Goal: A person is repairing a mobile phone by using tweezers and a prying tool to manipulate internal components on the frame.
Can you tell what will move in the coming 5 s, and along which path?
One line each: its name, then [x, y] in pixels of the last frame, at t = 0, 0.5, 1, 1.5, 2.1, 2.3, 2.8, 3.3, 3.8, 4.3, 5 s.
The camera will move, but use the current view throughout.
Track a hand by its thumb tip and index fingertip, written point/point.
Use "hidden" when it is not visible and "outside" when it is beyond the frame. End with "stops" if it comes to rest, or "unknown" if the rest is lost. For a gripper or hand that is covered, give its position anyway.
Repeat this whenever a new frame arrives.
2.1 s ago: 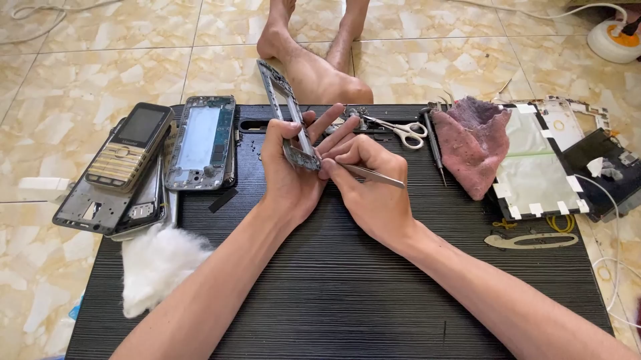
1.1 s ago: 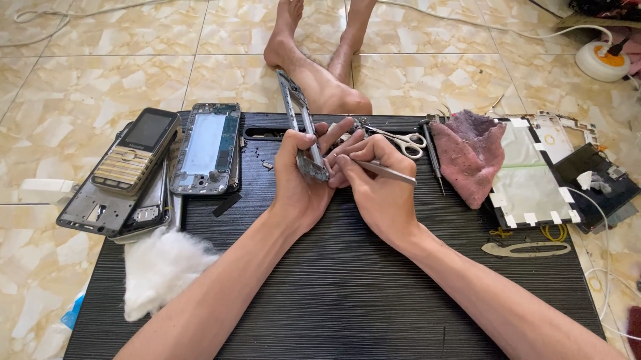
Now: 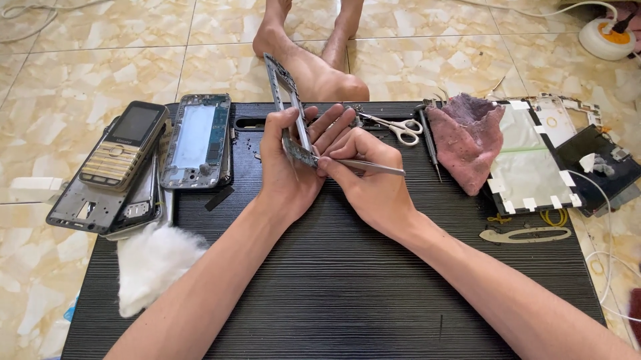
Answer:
left hand: [289, 109]/[306, 112] [296, 117]/[310, 114] [295, 121]/[308, 115] [296, 120]/[309, 115] [301, 121]/[313, 116] [298, 119]/[311, 114] [301, 122]/[313, 118] [299, 120]/[311, 114] [299, 120]/[311, 116] [295, 122]/[307, 116] [293, 121]/[307, 115]
right hand: [321, 158]/[333, 159] [322, 160]/[336, 166] [330, 151]/[340, 157] [317, 161]/[332, 164] [331, 148]/[341, 157] [324, 158]/[337, 164] [332, 145]/[340, 152] [323, 158]/[335, 163] stops

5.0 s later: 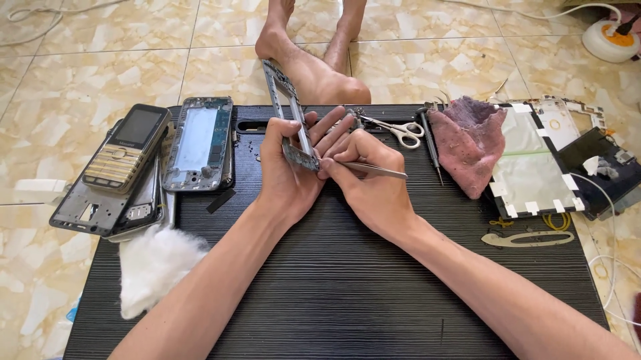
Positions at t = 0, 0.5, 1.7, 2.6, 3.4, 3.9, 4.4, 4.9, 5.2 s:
left hand: [293, 123]/[307, 117] [296, 122]/[309, 117] [294, 123]/[309, 117] [293, 108]/[314, 115] [294, 100]/[320, 115] [298, 104]/[318, 117] stops

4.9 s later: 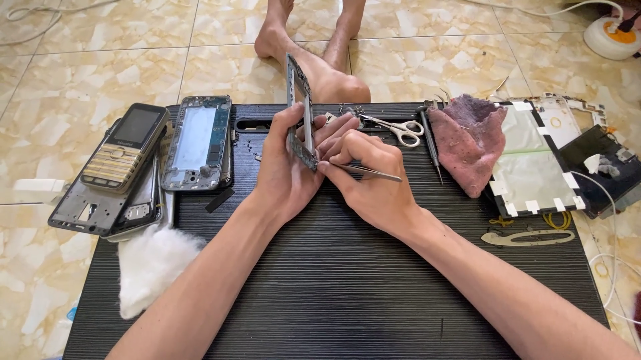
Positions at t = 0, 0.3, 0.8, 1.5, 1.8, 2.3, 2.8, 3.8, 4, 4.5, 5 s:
silver metal tweezers: [362, 170] [359, 168] [360, 171] [363, 170] [363, 169] [373, 158] [362, 168] [364, 168] [360, 166] [360, 165] [362, 171]
right hand: [318, 163]/[336, 168] [320, 160]/[337, 167] [319, 160]/[338, 169] [318, 162]/[338, 165] [320, 163]/[340, 167] [331, 154]/[347, 158] [321, 160]/[339, 164] stops

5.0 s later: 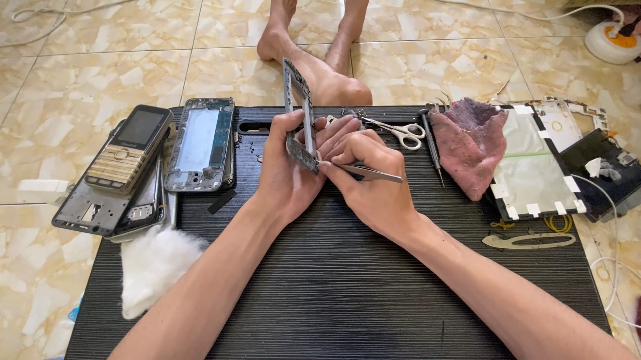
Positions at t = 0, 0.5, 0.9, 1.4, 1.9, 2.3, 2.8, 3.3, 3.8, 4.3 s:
silver metal tweezers: [363, 172] [362, 171] [377, 161] [363, 171] stops
right hand: [320, 163]/[337, 166] [320, 163]/[338, 167] [338, 152]/[353, 158] [319, 162]/[336, 166] stops

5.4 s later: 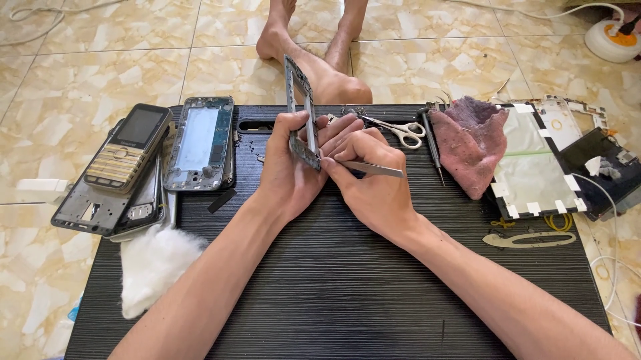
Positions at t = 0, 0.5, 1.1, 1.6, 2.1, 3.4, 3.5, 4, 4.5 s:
silver metal tweezers: [364, 167] [371, 166] [366, 168] [366, 164] [367, 165] [364, 164] [385, 155] [365, 167] [366, 170]
right hand: [322, 160]/[339, 165] [323, 159]/[343, 163] [320, 161]/[338, 165] [325, 158]/[340, 164] [318, 160]/[336, 166] [320, 158]/[340, 164] [344, 144]/[359, 152] [319, 160]/[337, 164] [320, 160]/[339, 166]

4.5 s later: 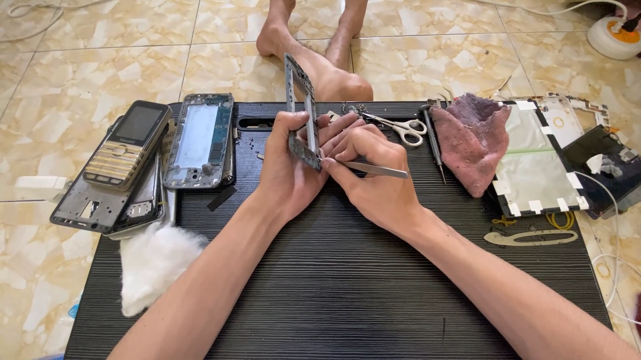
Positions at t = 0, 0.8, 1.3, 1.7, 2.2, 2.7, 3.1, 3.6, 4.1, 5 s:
silver metal tweezers: [367, 168] [366, 169] [384, 154] [367, 171] stops
right hand: [321, 158]/[339, 165] [318, 161]/[342, 166] [346, 140]/[364, 149] [319, 160]/[341, 166] [319, 161]/[343, 164] [320, 161]/[342, 165] [322, 157]/[340, 161] stops

